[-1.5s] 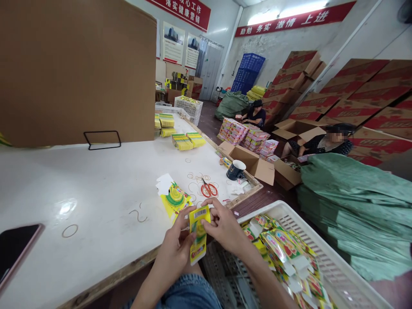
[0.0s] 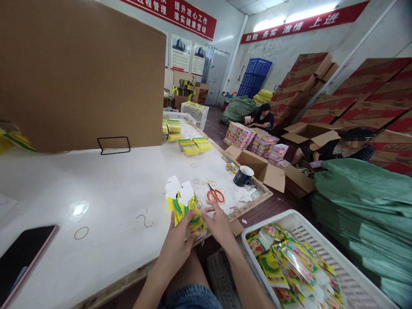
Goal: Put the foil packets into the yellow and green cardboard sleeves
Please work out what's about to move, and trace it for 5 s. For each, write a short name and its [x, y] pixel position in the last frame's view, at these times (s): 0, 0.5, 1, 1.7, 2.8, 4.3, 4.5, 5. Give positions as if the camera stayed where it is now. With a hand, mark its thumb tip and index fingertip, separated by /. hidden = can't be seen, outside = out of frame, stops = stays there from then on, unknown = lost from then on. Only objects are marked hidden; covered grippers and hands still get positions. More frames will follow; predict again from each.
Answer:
yellow and green cardboard sleeve: [192, 212] [194, 228] [193, 227] [206, 246] [202, 241] hidden hidden hidden
yellow and green cardboard sleeve: hidden hidden hidden [179, 203] [179, 203] [189, 225] [189, 228] [195, 227]
left hand: [196, 233]/[199, 213] [188, 223]/[194, 210] [189, 221]/[182, 209] [203, 242]/[190, 209] [201, 235]/[196, 212] [186, 225]/[192, 211] [186, 218]/[191, 213] [192, 224]/[179, 205]
right hand: [203, 212]/[205, 204] [202, 220]/[201, 218] [199, 222]/[200, 228] [210, 218]/[204, 217] [207, 226]/[204, 213] [196, 222]/[195, 219] [195, 226]/[196, 226] [201, 220]/[204, 200]

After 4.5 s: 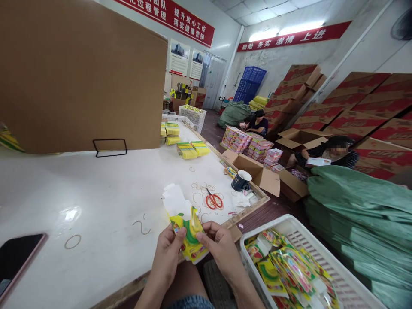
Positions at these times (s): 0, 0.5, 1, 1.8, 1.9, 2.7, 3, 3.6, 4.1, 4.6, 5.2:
yellow and green cardboard sleeve: [191, 235] [197, 235] [206, 251] [204, 249] [204, 248] hidden hidden hidden hidden hidden hidden
yellow and green cardboard sleeve: hidden hidden [180, 209] [180, 209] [180, 209] [186, 212] [196, 216] [192, 236] [191, 230] [204, 254] [203, 246]
left hand: [188, 225]/[191, 219] [193, 231]/[179, 211] [201, 241]/[190, 213] [201, 241]/[197, 218] [200, 240]/[195, 217] [196, 236]/[194, 213] [187, 226]/[180, 207] [187, 228]/[194, 218] [191, 227]/[174, 211] [201, 245]/[194, 224] [202, 239]/[199, 219]
right hand: [197, 234]/[197, 233] [202, 226]/[205, 206] [211, 221]/[206, 216] [205, 233]/[203, 217] [206, 233]/[203, 217] [223, 219]/[222, 211] [206, 213]/[205, 209] [200, 231]/[196, 228] [198, 230]/[200, 225] [207, 221]/[204, 232] [204, 232]/[204, 219]

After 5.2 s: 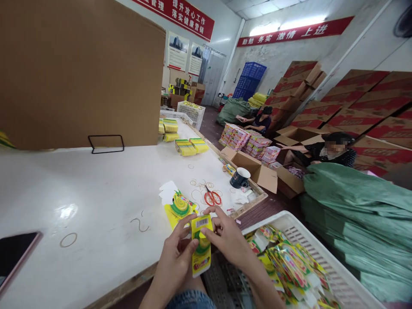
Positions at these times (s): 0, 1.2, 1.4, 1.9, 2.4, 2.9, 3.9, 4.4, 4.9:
yellow and green cardboard sleeve: [179, 206] [183, 210] [189, 216] [187, 228] [185, 226] [199, 251] [198, 247] [201, 251] [206, 248]
left hand: [201, 238]/[198, 217] [191, 232]/[192, 211] [190, 237]/[193, 216] [183, 227]/[188, 211] [183, 224]/[172, 211] [197, 245]/[191, 221] [199, 242]/[194, 215] [201, 242]/[195, 217] [205, 243]/[202, 219]
right hand: [203, 230]/[203, 217] [241, 217]/[240, 212] [201, 214]/[201, 206] [196, 224]/[195, 220] [194, 226]/[193, 232] [204, 222]/[202, 227] [202, 235]/[199, 216] [208, 224]/[204, 218] [212, 228]/[210, 223]

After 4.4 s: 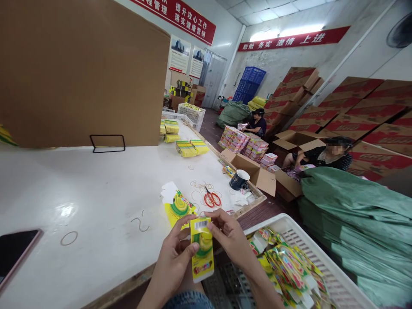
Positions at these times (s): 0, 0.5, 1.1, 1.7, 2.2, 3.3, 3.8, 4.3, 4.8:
yellow and green cardboard sleeve: [178, 206] [178, 206] [185, 214] [187, 232] [186, 229] [201, 244] [196, 244] [237, 235] hidden
yellow and green cardboard sleeve: hidden hidden hidden hidden hidden [179, 206] [179, 206] [179, 206] [186, 214]
left hand: [202, 240]/[197, 217] [207, 242]/[203, 219] [188, 237]/[188, 216] [183, 228]/[187, 213] [187, 227]/[172, 210] [200, 239]/[196, 216] [196, 237]/[190, 214] [196, 234]/[196, 215] [190, 239]/[193, 218]
right hand: [209, 224]/[205, 217] [213, 227]/[211, 223] [195, 211]/[197, 212] [194, 231]/[192, 225] [194, 228]/[196, 219] [202, 230]/[201, 216] [201, 230]/[200, 214] [236, 219]/[235, 217] [195, 213]/[198, 213]

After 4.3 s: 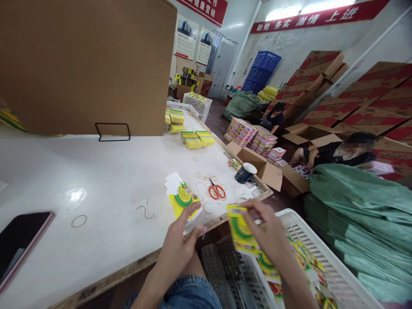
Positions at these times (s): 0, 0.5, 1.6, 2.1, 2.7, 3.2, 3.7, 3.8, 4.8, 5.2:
yellow and green cardboard sleeve: [183, 197] [189, 205] [193, 222] [207, 243] [205, 235] [202, 235] hidden hidden hidden hidden
yellow and green cardboard sleeve: hidden hidden hidden [183, 198] [183, 198] [183, 198] [187, 203] [194, 207] [192, 227] [192, 224]
left hand: [200, 226]/[200, 207] [193, 229]/[197, 210] [191, 221]/[177, 200] [206, 237]/[191, 202] [205, 231]/[199, 208] [203, 233]/[194, 207] [198, 227]/[197, 204] [199, 231]/[199, 208] [189, 220]/[192, 204] [191, 219]/[176, 201]
right hand: [242, 213]/[240, 211] [198, 204]/[202, 205] [200, 221]/[203, 204] [211, 212]/[206, 205] [208, 222]/[206, 209] [206, 218]/[204, 209] [240, 211]/[242, 203] [211, 210]/[212, 203] [198, 226]/[196, 224] [198, 222]/[200, 213]

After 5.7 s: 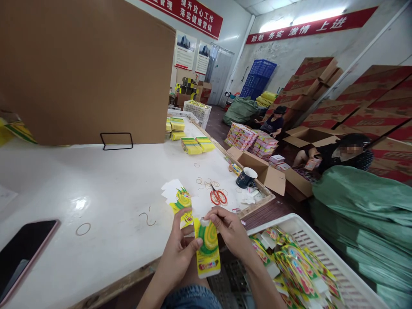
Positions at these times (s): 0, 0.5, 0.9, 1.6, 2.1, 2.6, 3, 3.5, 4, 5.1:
yellow and green cardboard sleeve: [207, 245] [204, 237] [201, 239] [200, 237] [203, 243] [259, 233] hidden hidden hidden hidden
yellow and green cardboard sleeve: [181, 201] [181, 201] [181, 201] [181, 201] [181, 201] [186, 204] [194, 212] [194, 224] [197, 224] [215, 245]
left hand: [204, 237]/[193, 211] [204, 233]/[200, 212] [202, 232]/[198, 213] [201, 233]/[201, 212] [203, 235]/[197, 213] [195, 225]/[193, 207] [194, 231]/[198, 213] [187, 222]/[194, 209] [195, 222]/[184, 208] [213, 242]/[213, 221]
right hand: [210, 215]/[205, 217] [206, 228]/[204, 212] [205, 225]/[203, 211] [206, 227]/[203, 211] [208, 222]/[208, 216] [259, 215]/[256, 212] [208, 209]/[208, 202] [203, 219]/[202, 218] [203, 225]/[204, 231] [226, 231]/[217, 221]

